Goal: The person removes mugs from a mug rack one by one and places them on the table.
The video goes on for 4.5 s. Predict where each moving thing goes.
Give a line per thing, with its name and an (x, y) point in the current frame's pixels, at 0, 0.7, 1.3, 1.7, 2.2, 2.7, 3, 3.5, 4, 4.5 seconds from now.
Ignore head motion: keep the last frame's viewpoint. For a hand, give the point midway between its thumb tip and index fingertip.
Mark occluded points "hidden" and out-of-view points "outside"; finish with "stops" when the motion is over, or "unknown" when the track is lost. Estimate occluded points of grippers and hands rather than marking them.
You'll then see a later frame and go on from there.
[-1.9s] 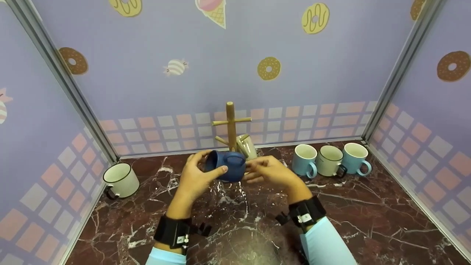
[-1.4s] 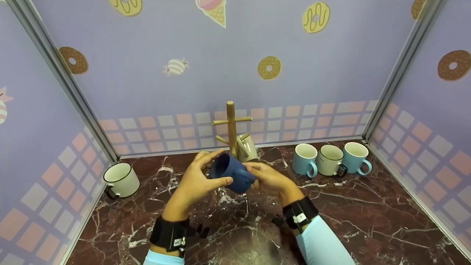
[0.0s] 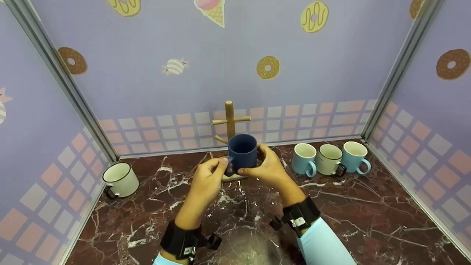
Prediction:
dark blue mug: (242, 152) (238, 153) (194, 146) (162, 155) (153, 169) (151, 175) (150, 177) stops
left hand: (226, 159) (224, 162) (181, 154) (154, 161) (145, 173) (143, 178) (141, 180) (146, 183) (144, 182) (139, 164)
right hand: (240, 156) (237, 157) (228, 163) (215, 177) (203, 193) (200, 199) (202, 195) (201, 203) (201, 203) (211, 187)

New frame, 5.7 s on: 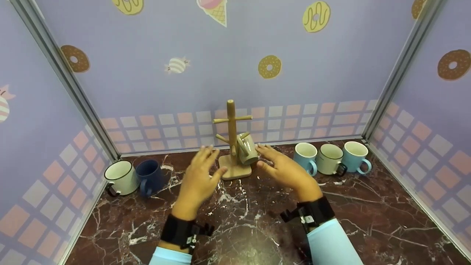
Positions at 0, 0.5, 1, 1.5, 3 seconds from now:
left hand: (220, 155) (233, 162) (227, 160) (226, 158) (222, 157)

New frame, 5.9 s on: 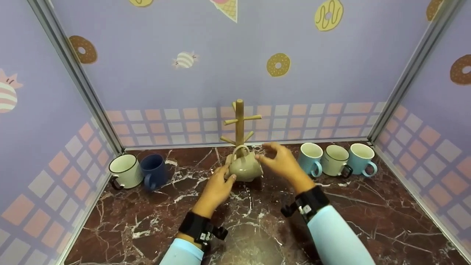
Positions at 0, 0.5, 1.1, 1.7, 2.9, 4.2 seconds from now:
beige mug: (244, 166) (244, 167) (244, 166) (248, 163) (257, 173) (200, 152)
left hand: (230, 166) (231, 166) (232, 166) (239, 163) (239, 174) (185, 155)
right hand: (256, 148) (252, 156) (250, 157) (253, 155) (250, 170) (248, 161)

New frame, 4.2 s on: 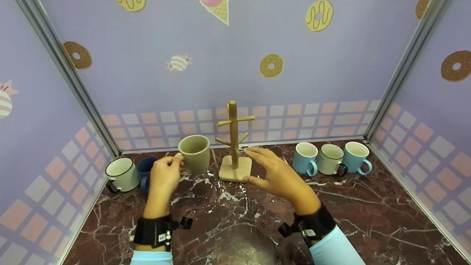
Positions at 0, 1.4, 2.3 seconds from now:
beige mug: (195, 154) (176, 167) (175, 169)
left hand: (180, 157) (168, 170) (165, 175)
right hand: (242, 162) (212, 193) (213, 192)

